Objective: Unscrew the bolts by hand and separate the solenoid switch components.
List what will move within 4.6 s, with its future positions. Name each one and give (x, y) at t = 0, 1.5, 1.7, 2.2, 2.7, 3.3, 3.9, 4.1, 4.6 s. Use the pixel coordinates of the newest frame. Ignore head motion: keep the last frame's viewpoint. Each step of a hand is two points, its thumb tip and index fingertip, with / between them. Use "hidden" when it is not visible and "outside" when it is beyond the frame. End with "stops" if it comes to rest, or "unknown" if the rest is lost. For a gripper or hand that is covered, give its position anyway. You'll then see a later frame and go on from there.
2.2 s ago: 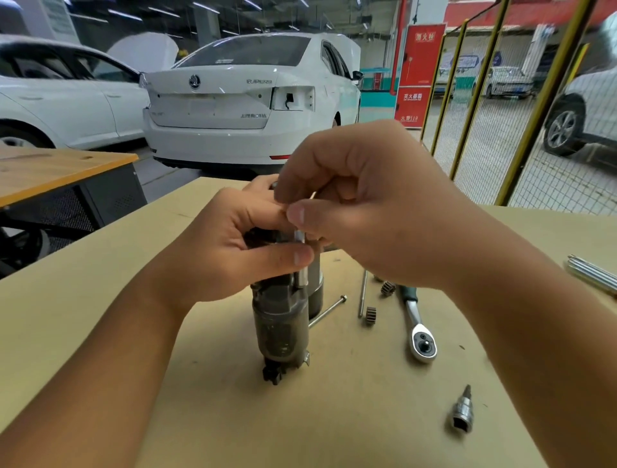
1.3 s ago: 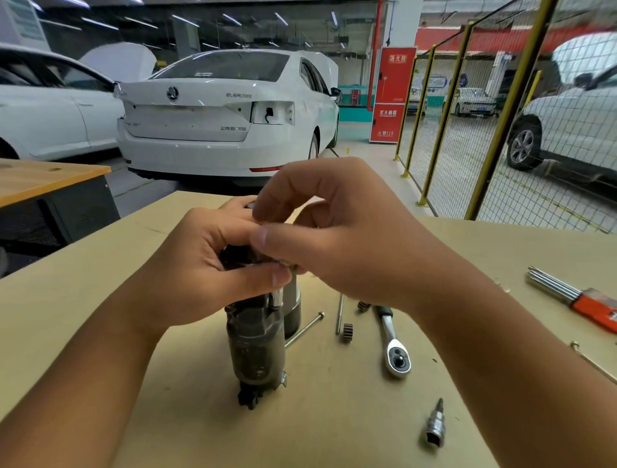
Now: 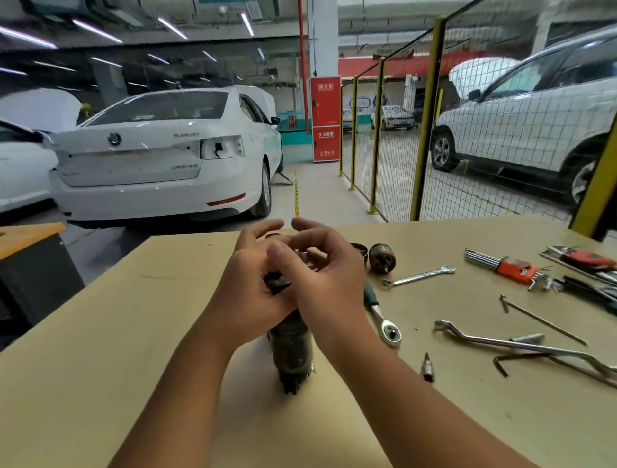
slim silver socket: hidden hidden (306, 285) (297, 270) (306, 276) (304, 272) (303, 268) (302, 266) (307, 256)
left hand: (309, 283)/(321, 246) (306, 279)/(307, 266) (309, 277)/(318, 265) (309, 280)/(321, 273) (313, 285)/(315, 279) (307, 279)/(315, 266) (317, 280)/(314, 271) (310, 281)/(314, 267) (312, 282)/(307, 273)
right hand: (269, 247)/(282, 243) (294, 254)/(287, 252) (298, 250)/(286, 251) (301, 246)/(296, 265) (301, 245)/(297, 257) (305, 247)/(285, 259) (299, 251)/(294, 258) (304, 246)/(288, 259) (297, 253)/(296, 256)

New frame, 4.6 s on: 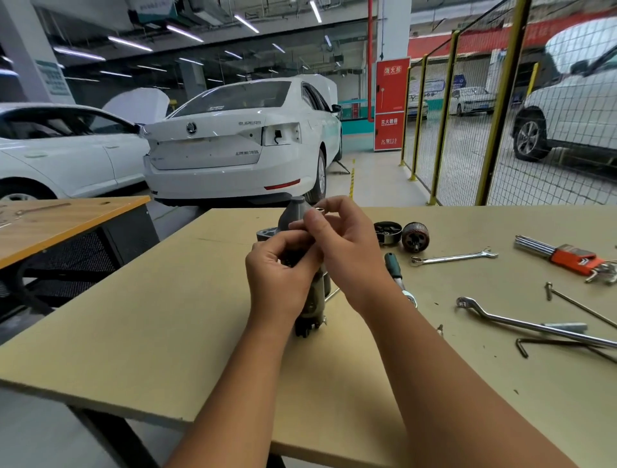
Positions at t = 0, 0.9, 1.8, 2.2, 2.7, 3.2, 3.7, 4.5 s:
slim silver socket: (320, 214) (312, 224) (312, 228) (313, 227) (314, 232) (315, 237) (318, 228) (313, 234)
left hand: (325, 240)/(320, 230) (318, 239)/(311, 228) (323, 238)/(324, 230) (324, 246)/(316, 213) (311, 213)/(325, 205) (312, 215)/(324, 213) (316, 215)/(330, 211) (335, 215)/(329, 212)
right hand: (310, 210)/(309, 212) (316, 208)/(306, 219) (311, 209)/(311, 216) (323, 227)/(319, 230) (335, 267)/(319, 260) (315, 255)/(315, 257) (313, 253)/(314, 254) (313, 237)/(310, 244)

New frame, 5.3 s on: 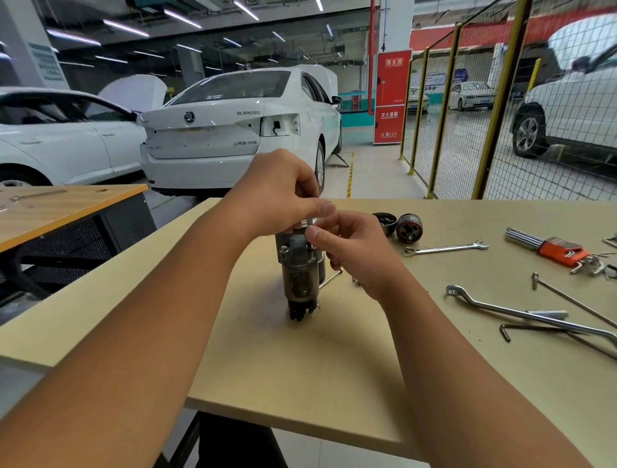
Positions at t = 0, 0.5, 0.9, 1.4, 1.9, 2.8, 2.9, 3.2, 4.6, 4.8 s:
slim silver socket: (312, 222) (314, 202) (314, 205) (311, 206) (312, 217) (317, 219) (315, 220) (314, 211) (320, 196) (308, 190)
left hand: (332, 205)/(321, 202) (328, 204)/(316, 197) (323, 212)/(314, 192) (324, 216)/(314, 202) (312, 216)/(315, 214) (318, 226)/(308, 223) (315, 226)/(306, 219) (311, 226)/(317, 213) (337, 271)/(275, 212) (336, 265)/(277, 207)
right hand: (307, 231)/(309, 235) (307, 226)/(307, 234) (312, 228)/(307, 235) (307, 242)/(305, 239) (309, 241)/(299, 240) (307, 246)/(312, 249) (309, 246)/(309, 248) (311, 249)/(307, 245) (305, 205)/(306, 197) (304, 201)/(305, 183)

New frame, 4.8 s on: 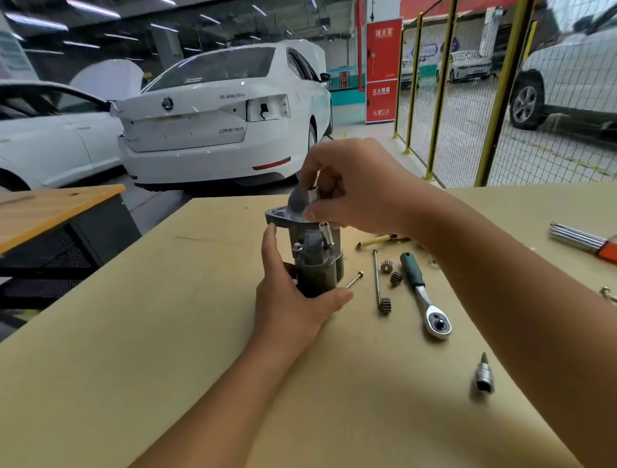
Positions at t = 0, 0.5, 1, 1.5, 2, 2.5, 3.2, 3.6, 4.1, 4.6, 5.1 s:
slim silver socket: (314, 200) (318, 181) (330, 191) (328, 200) (328, 197) (332, 204) (332, 196) (334, 204) (332, 196) (330, 188) (327, 210)
left hand: (355, 293)/(274, 220) (316, 173)/(321, 162) (341, 218)/(355, 166) (330, 221)/(348, 161) (341, 224)/(355, 167) (339, 231)/(350, 175) (339, 230)/(340, 196) (336, 221)/(346, 180) (338, 218)/(337, 209) (333, 213)/(320, 213) (342, 189)/(337, 198)
right hand: (310, 215)/(310, 191) (318, 199)/(331, 193) (324, 175)/(330, 173) (313, 187)/(307, 196) (303, 179)/(309, 190) (298, 185)/(319, 192) (331, 201)/(312, 205) (326, 194)/(319, 196) (314, 187)/(323, 199) (337, 164)/(321, 174) (323, 236)/(340, 234)

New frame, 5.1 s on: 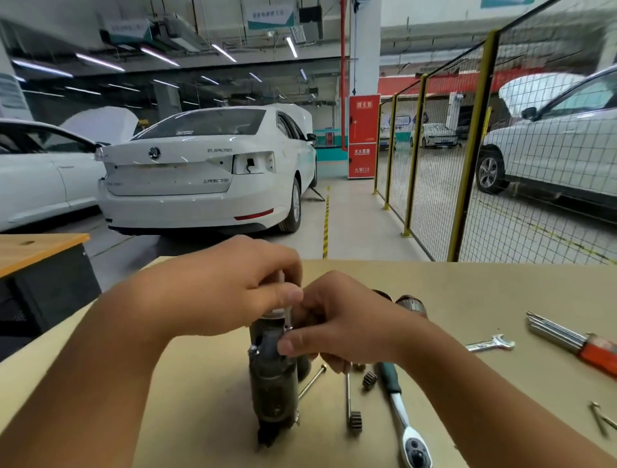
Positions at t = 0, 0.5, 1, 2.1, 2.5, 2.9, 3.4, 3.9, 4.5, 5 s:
slim silver socket: (287, 314) (289, 321) (290, 303) hidden hidden hidden (290, 294) (291, 307) (292, 301) (292, 310)
left hand: (306, 291)/(299, 301) (306, 303)/(300, 303) (300, 300)/(307, 296) (303, 306)/(294, 305) (305, 302)/(289, 302) (307, 308)/(296, 302) (290, 302)/(302, 294) (299, 303)/(300, 300) (307, 310)/(313, 293) (300, 309)/(312, 295)
right hand: (282, 344)/(302, 343) (277, 357)/(289, 354) (279, 356)/(287, 353) (270, 335)/(276, 336) (276, 321)/(288, 340) (275, 325)/(285, 342) (281, 323)/(284, 341) (274, 337)/(284, 346) (277, 348)/(301, 351) (283, 351)/(298, 356)

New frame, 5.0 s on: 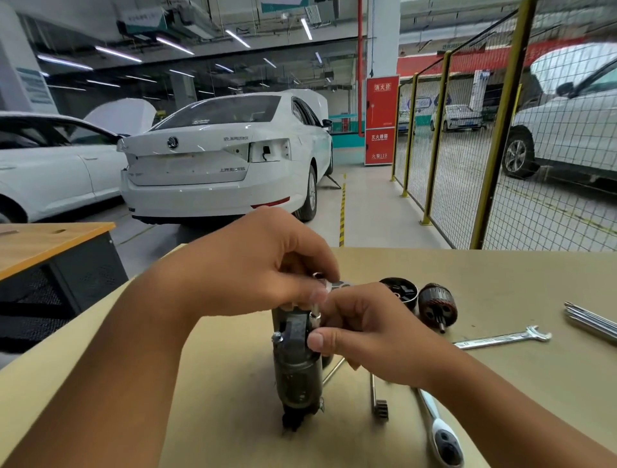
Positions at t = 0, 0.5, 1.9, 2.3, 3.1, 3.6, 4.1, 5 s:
left hand: (325, 296)/(338, 281) (323, 293)/(324, 285) (329, 292)/(305, 283) (331, 295)/(323, 284) (329, 288)/(315, 283) (321, 287)/(329, 276) (311, 291)/(328, 283) (320, 292)/(322, 287)
right hand: (308, 339)/(324, 344) (302, 341)/(321, 339) (301, 330)/(314, 323) (306, 320)/(321, 321) (304, 313)/(312, 319) (308, 319)/(309, 321) (311, 333)/(318, 328) (299, 332)/(311, 330)

